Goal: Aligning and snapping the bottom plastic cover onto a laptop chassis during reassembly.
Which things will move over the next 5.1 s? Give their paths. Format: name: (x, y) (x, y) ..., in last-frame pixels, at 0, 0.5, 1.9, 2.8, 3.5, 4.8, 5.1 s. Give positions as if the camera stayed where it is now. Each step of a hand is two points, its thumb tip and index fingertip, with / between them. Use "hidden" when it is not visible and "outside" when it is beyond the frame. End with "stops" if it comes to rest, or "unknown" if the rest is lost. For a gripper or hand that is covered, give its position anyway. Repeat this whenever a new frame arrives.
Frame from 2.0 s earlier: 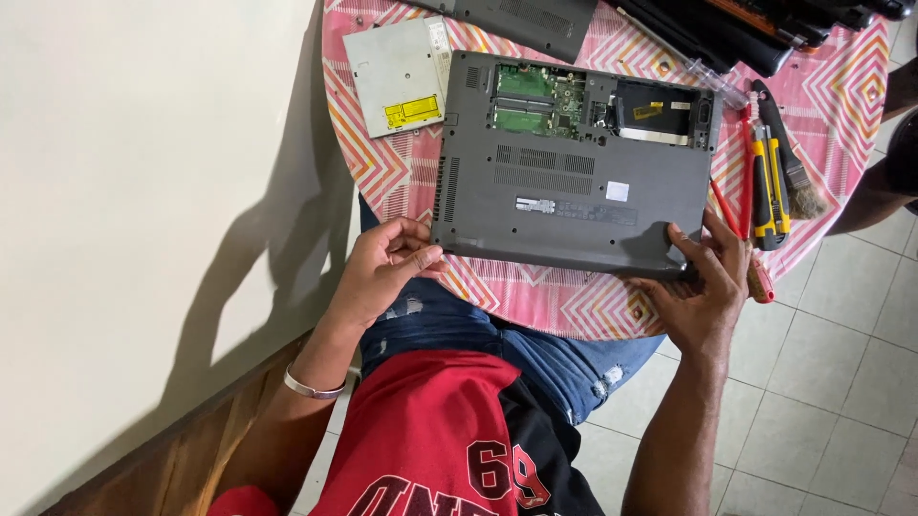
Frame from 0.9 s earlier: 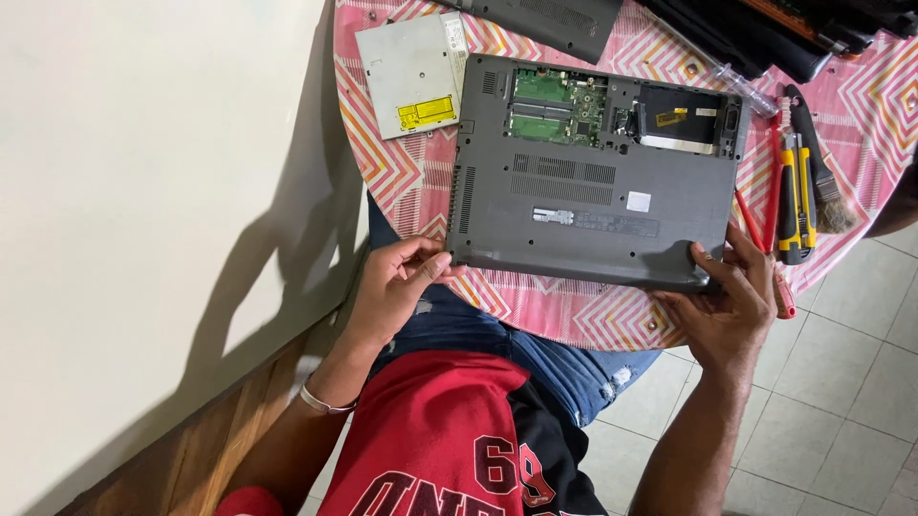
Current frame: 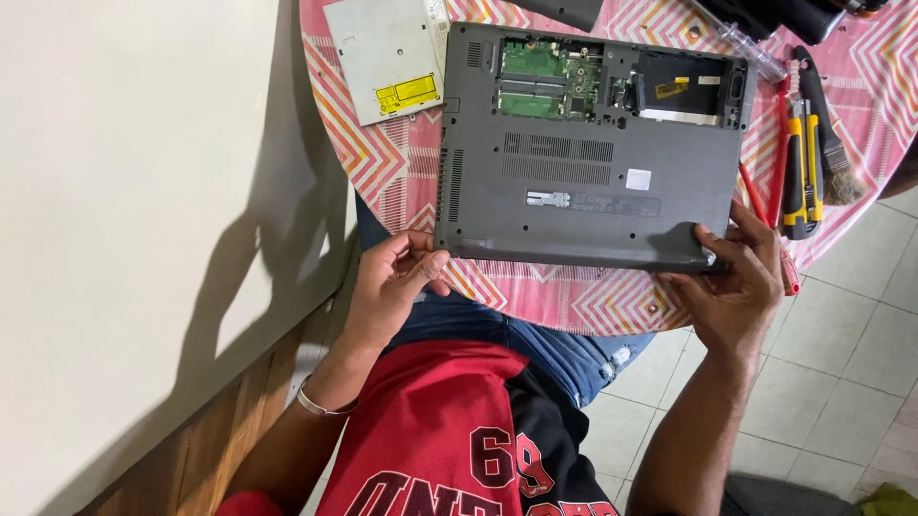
gray plastic laptop bottom cover: (591, 149) (591, 149) (598, 157) (616, 163) (610, 161) (593, 166) (594, 168)
left hand: (446, 257)/(440, 261) (440, 252)/(441, 263) (435, 260)/(417, 212) (438, 256)/(423, 215) (458, 252)/(435, 221) (457, 271)/(435, 228) (455, 272)/(434, 238)
right hand: (672, 266)/(707, 226) (666, 270)/(704, 227) (680, 275)/(735, 235) (698, 281)/(729, 240) (679, 260)/(709, 247) (656, 262)/(699, 234) (489, 289)/(506, 229)

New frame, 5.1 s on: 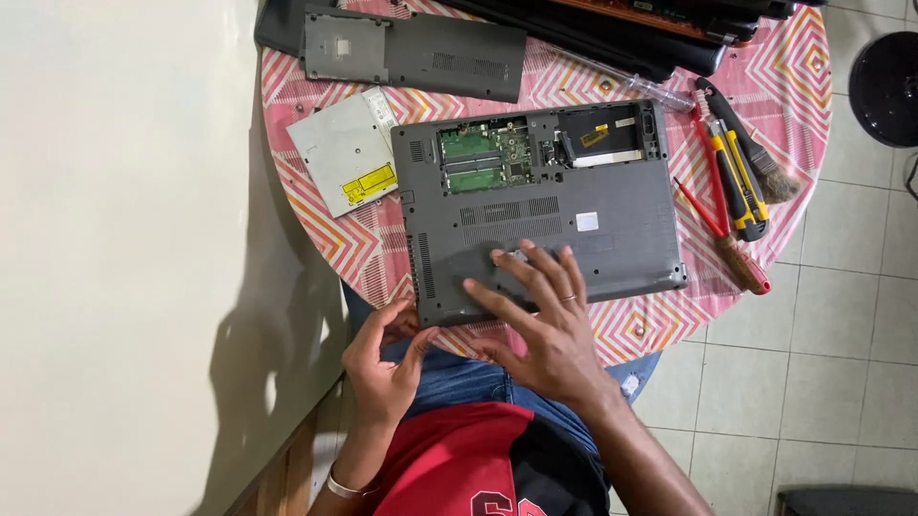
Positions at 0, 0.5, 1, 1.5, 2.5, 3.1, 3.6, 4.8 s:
gray plastic laptop bottom cover: (538, 212) (524, 203) (499, 202) (494, 208) (491, 204) (500, 204) (488, 212) (522, 203)
left hand: (434, 331)/(409, 302) (431, 324)/(407, 300) (424, 322)/(402, 308) (437, 328)/(406, 339) (432, 330)/(397, 337) (427, 330)/(401, 343) (405, 333)/(387, 327) (433, 341)/(411, 311)
right hand: (468, 340)/(470, 282) (456, 325)/(443, 291) (453, 325)/(447, 291) (459, 328)/(456, 294) (463, 328)/(460, 303) (462, 326)/(456, 304) (461, 331)/(462, 304) (643, 236)/(670, 215)

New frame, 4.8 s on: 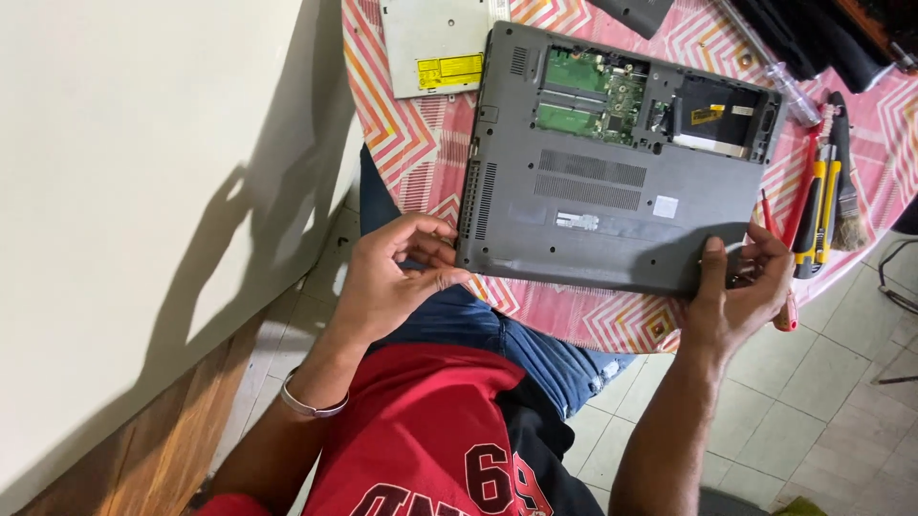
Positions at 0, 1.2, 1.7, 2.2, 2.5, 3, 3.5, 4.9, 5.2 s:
gray plastic laptop bottom cover: (617, 163) (630, 189) (638, 185) (635, 179) (652, 162) (643, 163) (640, 165) (614, 170) (610, 169)
left hand: (472, 282)/(456, 242) (455, 262)/(447, 242) (456, 259)/(450, 232) (460, 260)/(456, 232) (457, 257)/(460, 217) (457, 242)/(452, 234) (451, 254)/(444, 249) (446, 254)/(437, 269) (442, 258)/(435, 273)
right hand: (717, 243)/(751, 231) (735, 255)/(751, 266) (738, 263)/(754, 265) (755, 260)/(750, 263) (756, 270)/(756, 272) (758, 267)/(753, 268) (745, 267)/(751, 271) (721, 266)/(754, 235) (730, 265)/(753, 232)

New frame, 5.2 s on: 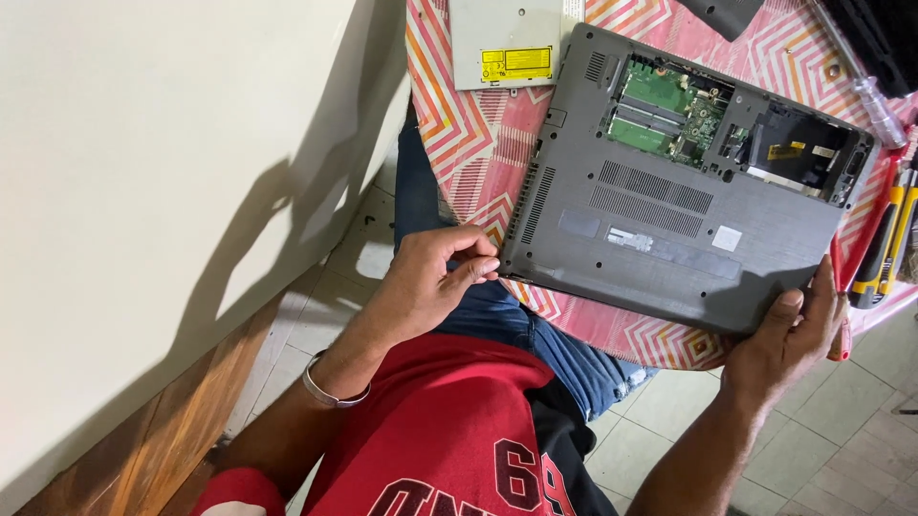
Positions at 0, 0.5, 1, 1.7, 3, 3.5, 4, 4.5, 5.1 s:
left hand: (501, 262)/(487, 275) (505, 283)/(486, 266) (513, 284)/(485, 271) (512, 278)/(495, 276) (506, 273)/(476, 278) (512, 270)/(485, 280) (507, 256)/(480, 272) (507, 275)/(484, 285) (525, 222)/(514, 172)

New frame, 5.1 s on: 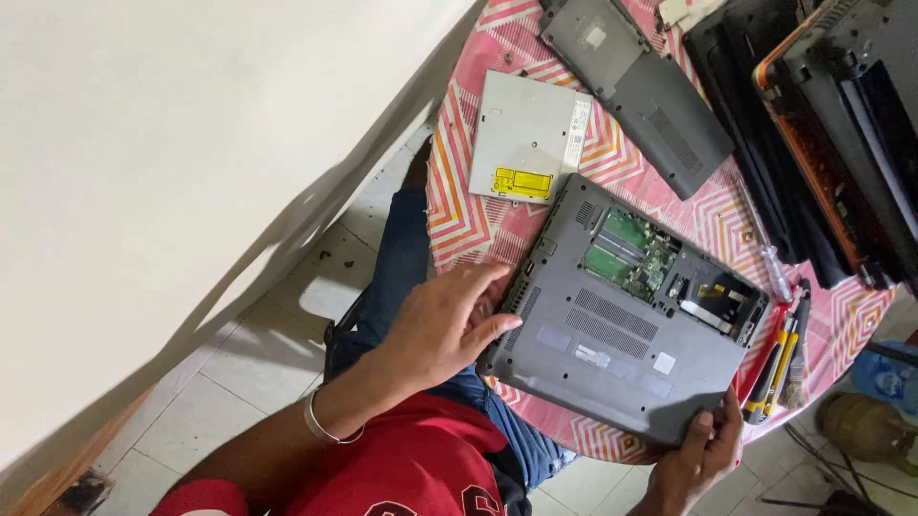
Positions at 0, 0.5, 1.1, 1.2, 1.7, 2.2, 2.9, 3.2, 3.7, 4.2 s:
gray plastic laptop bottom cover: (628, 310) (627, 306) (618, 302) (616, 299) (614, 312) (610, 328) (611, 331) (602, 319) (605, 309) (609, 307)
left hand: (516, 322)/(509, 271) (519, 313)/(515, 265) (519, 311)/(516, 259) (521, 311)/(516, 260) (523, 315)/(518, 260) (489, 365)/(476, 297) (489, 367)/(465, 327) (489, 367)/(472, 331) (490, 366)/(470, 335) (489, 367)/(478, 331)
right hand: (709, 414)/(731, 392) (706, 410)/(730, 392) (641, 403)/(714, 370) (586, 407)/(652, 355) (515, 388)/(526, 346) (516, 387)/(522, 352) (519, 388)/(523, 356) (521, 385)/(525, 354) stops

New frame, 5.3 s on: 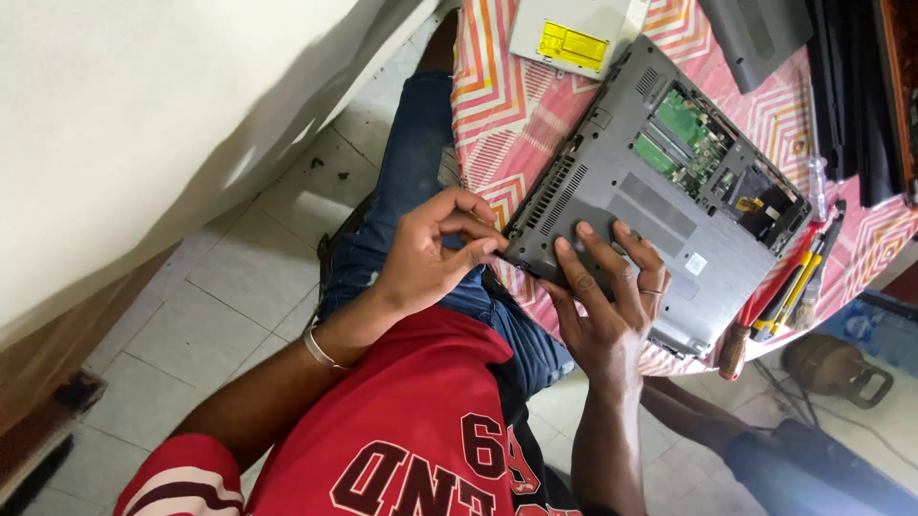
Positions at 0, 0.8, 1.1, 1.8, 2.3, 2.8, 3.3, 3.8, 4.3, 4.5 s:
gray plastic laptop bottom cover: (658, 196) (689, 222) (692, 226) (678, 227) (690, 227) (698, 223) (679, 237) (680, 243) (682, 235) (685, 230)
left hand: (501, 242)/(494, 218) (551, 229)/(546, 193) (549, 214)/(550, 178) (533, 220)/(526, 178) (518, 206)/(511, 159) (509, 209)/(508, 164) (529, 228)/(527, 181) (525, 266)/(545, 187) (522, 266)/(552, 185) (524, 265)/(554, 189)
right hand: (541, 276)/(557, 244) (749, 322)/(757, 314) (759, 326)/(752, 318) (722, 332)/(741, 320) (721, 345)/(746, 318) (720, 348)/(740, 337) (717, 348)/(722, 323) (722, 348)/(731, 317) (713, 339)/(737, 311) (713, 339)/(738, 310)

